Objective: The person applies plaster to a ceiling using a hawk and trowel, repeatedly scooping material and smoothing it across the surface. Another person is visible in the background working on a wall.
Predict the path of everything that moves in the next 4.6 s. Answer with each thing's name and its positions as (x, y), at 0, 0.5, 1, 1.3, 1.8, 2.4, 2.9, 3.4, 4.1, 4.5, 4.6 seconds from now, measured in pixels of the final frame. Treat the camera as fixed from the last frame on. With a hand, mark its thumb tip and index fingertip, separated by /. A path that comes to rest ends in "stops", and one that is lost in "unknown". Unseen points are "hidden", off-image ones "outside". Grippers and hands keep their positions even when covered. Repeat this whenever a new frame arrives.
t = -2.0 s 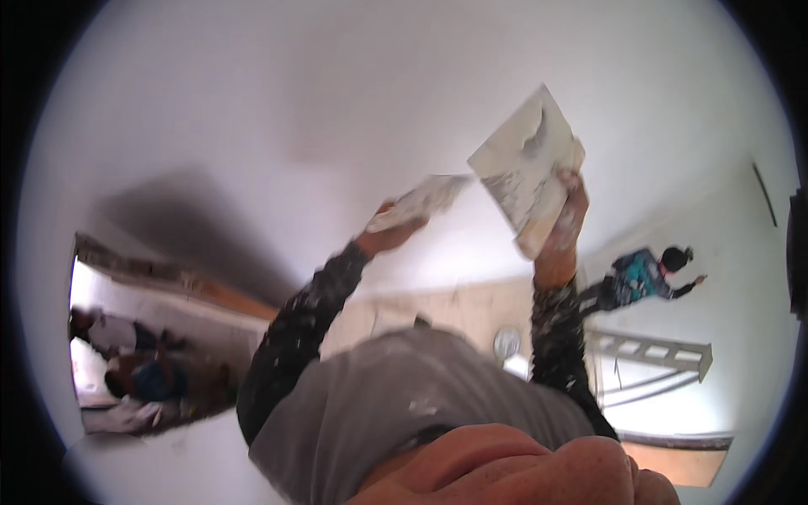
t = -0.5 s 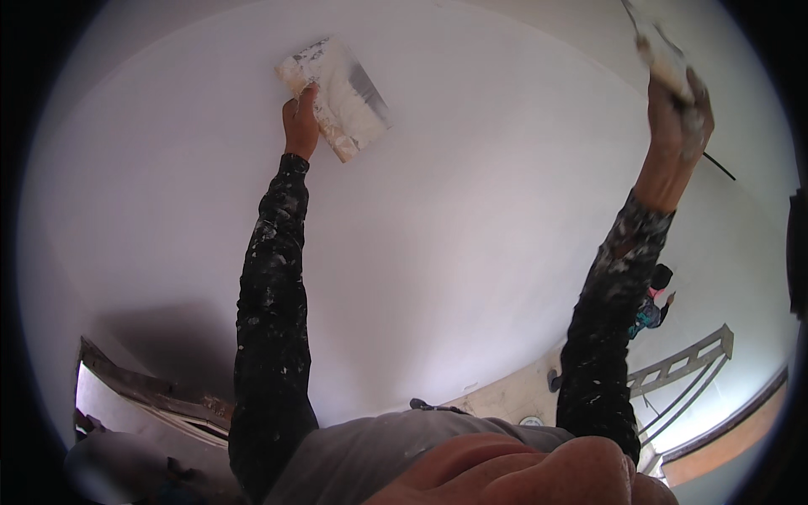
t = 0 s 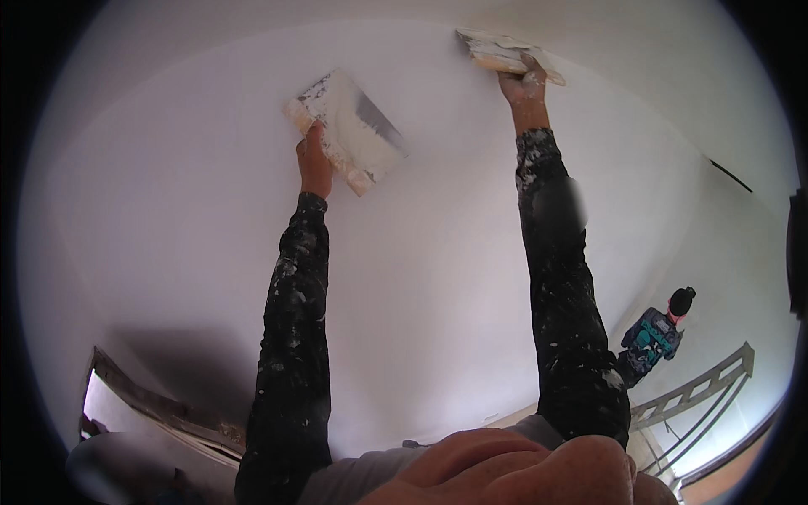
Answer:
plaster-coated steel scraper with wooden grip: (347, 130) (345, 130) (343, 131) (345, 127) (337, 131) (326, 136) (344, 129) (359, 124) (348, 128) (349, 125) (355, 123)
wider steel plastering scraper with wooden grip: (508, 54) (711, 72) (493, 61) (540, 34) (573, 94) (547, 53) (529, 65) (729, 73) (498, 67) (644, 39) (712, 54)
right hand: (522, 49)/(518, 40) (732, 93)/(705, 53) (505, 58)/(504, 46) (548, 23)/(536, 14) (591, 97)/(591, 89) (551, 42)/(547, 39) (539, 61)/(536, 53) (702, 45)/(702, 46) (516, 61)/(513, 51) (645, 14)/(629, 13) (704, 46)/(679, 19)

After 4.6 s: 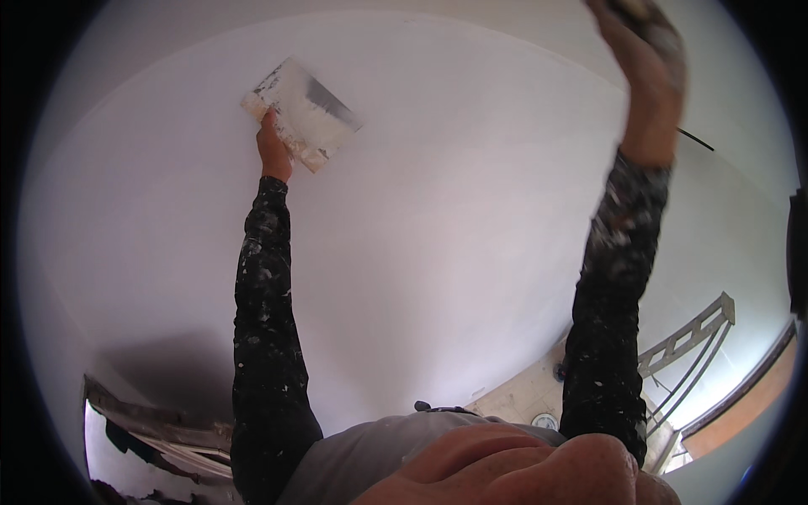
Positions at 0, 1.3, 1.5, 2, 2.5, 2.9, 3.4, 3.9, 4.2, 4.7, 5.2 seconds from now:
plaster-coated steel scraper with wooden grip: (302, 114) (292, 119) (286, 123) (288, 120) (274, 125) (287, 120) (284, 123) (289, 119) (285, 121) (294, 118) (294, 119)
wider steel plastering scraper with wooden grip: (634, 8) (658, 79) (657, 47) (419, 34) outside (647, 24) (408, 49) (471, 37) (554, 22) (722, 119) (442, 37)
left hand: (265, 115)/(278, 110) (259, 117)/(271, 110) (249, 123)/(261, 115) (259, 115)/(271, 107) (258, 115)/(270, 108) (251, 119)/(263, 110) (253, 119)/(265, 111) (260, 115)/(273, 110) (255, 117)/(269, 113) (264, 113)/(277, 108) (263, 115)/(277, 110)
right hand: (625, 1)/outside (626, 70)/(667, 70) (611, 29)/(667, 39) (431, 51)/(455, 17) (345, 8)/outside (634, 9)/outside (414, 67)/(418, 39) (479, 29)/(474, 22) (567, 13)/(557, 9) (733, 137)/(730, 114) (456, 31)/(453, 23)

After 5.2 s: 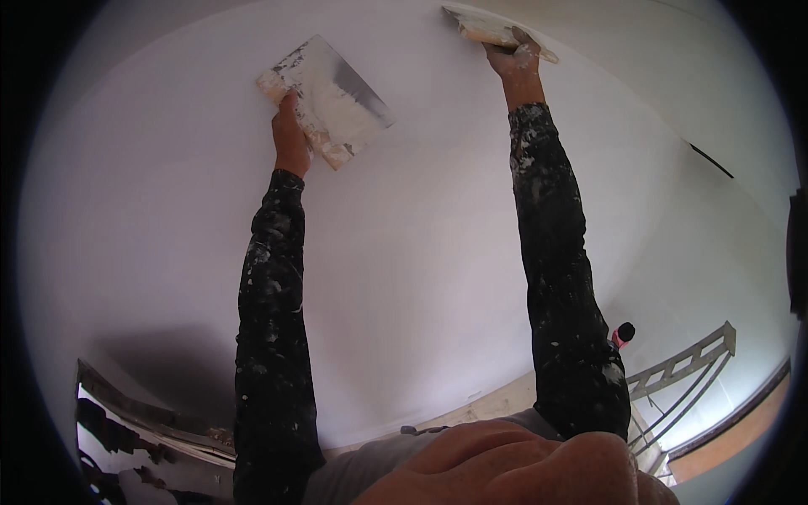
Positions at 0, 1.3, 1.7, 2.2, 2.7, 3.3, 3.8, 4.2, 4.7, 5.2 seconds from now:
wider steel plastering scraper with wooden grip: (497, 32) (539, 32) (504, 32) (760, 114) (531, 45) hidden (684, 112) (673, 49) (621, 28) (520, 75)
right hand: (514, 27)/(510, 18) (550, 33)/(541, 21) (524, 32)/(520, 21) (753, 102)/(745, 94) (547, 40)/(539, 25) unknown

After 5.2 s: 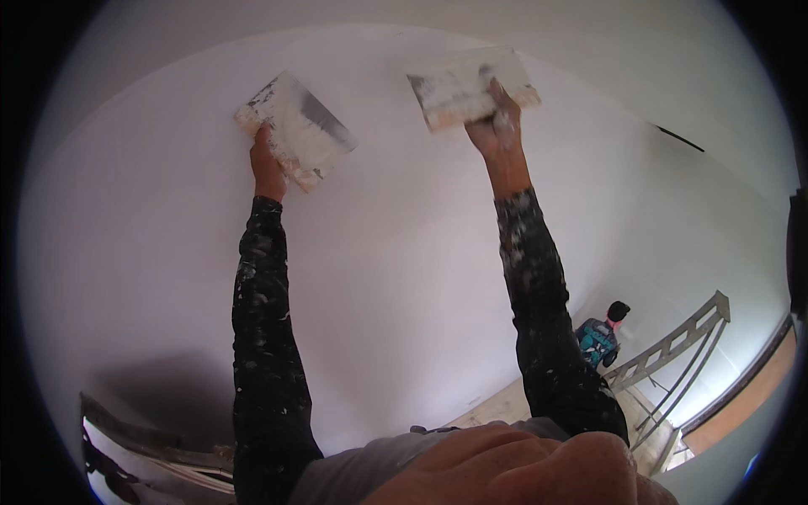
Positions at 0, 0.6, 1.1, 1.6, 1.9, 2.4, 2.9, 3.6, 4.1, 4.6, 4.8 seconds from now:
plaster-coated steel scraper with wooden grip: (295, 130) (289, 135) (301, 130) (298, 129) (297, 130) (301, 128) (303, 129) (298, 131) (296, 130) (403, 237) (441, 288)
wider steel plastering scraper with wooden grip: (473, 87) (425, 32) (454, 59) (488, 26) (715, 46) (441, 64) (430, 52) (419, 40) (683, 24) (594, 240) (509, 297)
left hand: (266, 125)/(282, 120) (267, 123)/(281, 119) (268, 123)/(281, 119) (270, 124)/(284, 118) (269, 123)/(285, 119) (272, 123)/(286, 118) (273, 120)/(288, 117) (268, 123)/(283, 118) (264, 125)/(279, 120) (353, 216)/(379, 206) (413, 264)/(444, 257)
right hand: (500, 80)/(487, 68) (453, 27)/(437, 21) (464, 58)/(462, 39) (496, 9)/(487, 7) (685, 8)/outside (462, 60)/(457, 47) (419, 15)/(414, 16) (428, 32)/(424, 22) (676, 12)/outside (573, 273)/(563, 242) (510, 322)/(497, 292)

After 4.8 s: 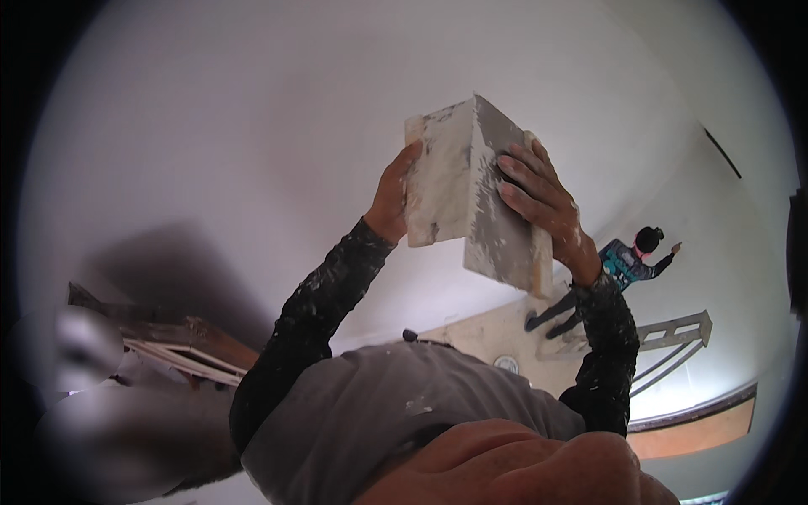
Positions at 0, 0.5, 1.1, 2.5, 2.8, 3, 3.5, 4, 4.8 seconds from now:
plaster-coated steel scraper with wooden grip: (439, 174) (400, 190) (422, 207) (447, 257) (466, 273) (455, 261) (437, 262) (436, 258) (441, 295)
wider steel plastering scraper with wooden grip: (508, 196) (532, 254) (480, 281) (488, 282) (503, 287) (502, 296) (505, 272) (486, 277) (481, 246)
left hand: (415, 142)/(449, 144) (369, 176)/(385, 171) (424, 255)/(417, 259) (438, 279)/(444, 271) (459, 279)/(473, 268) (448, 270)/(461, 260) (418, 228)/(436, 236) (417, 222)/(438, 232) (441, 232)/(458, 248)
right hand: (502, 224)/(496, 184) (533, 267)/(530, 261) (510, 278)/(496, 272) (514, 279)/(503, 273) (516, 282)/(500, 265) (525, 288)/(516, 277) (504, 290)/(504, 273) (483, 293)/(485, 268) (491, 255)/(471, 244)

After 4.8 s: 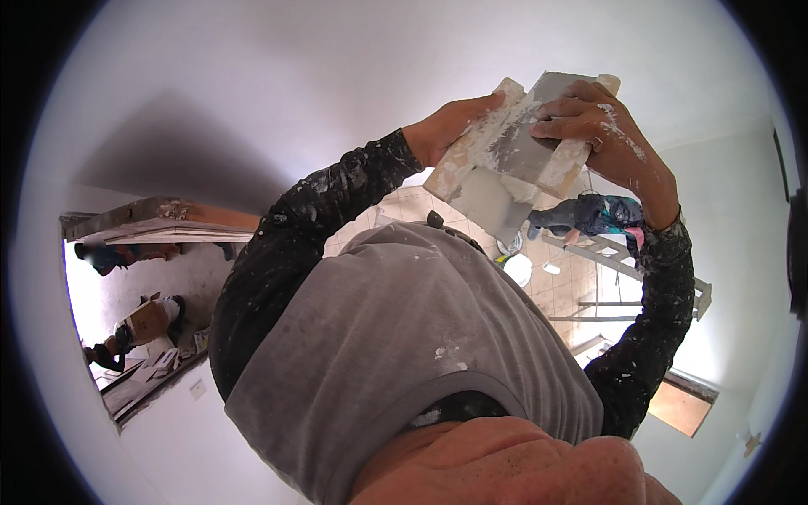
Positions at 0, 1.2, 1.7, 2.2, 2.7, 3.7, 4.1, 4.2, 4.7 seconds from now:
plaster-coated steel scraper with wooden grip: (482, 177) (501, 74) (517, 92) (551, 101) (539, 89) (528, 99) (495, 89) (492, 92) (496, 104)
wider steel plastering scraper with wooden grip: (553, 133) (575, 196) (646, 225) hidden hidden hidden hidden hidden hidden
left hand: (499, 96)/(516, 121) (508, 39)/(517, 52) (517, 61)/(532, 71) (554, 72)/(574, 90) (545, 58)/(565, 75) (521, 62)/(540, 78) (485, 58)/(502, 67) (489, 62)/(507, 71) (484, 71)/(502, 78)
right hand: (562, 148)/(540, 126) (572, 206)/(567, 193) (638, 250)/(647, 229) unknown

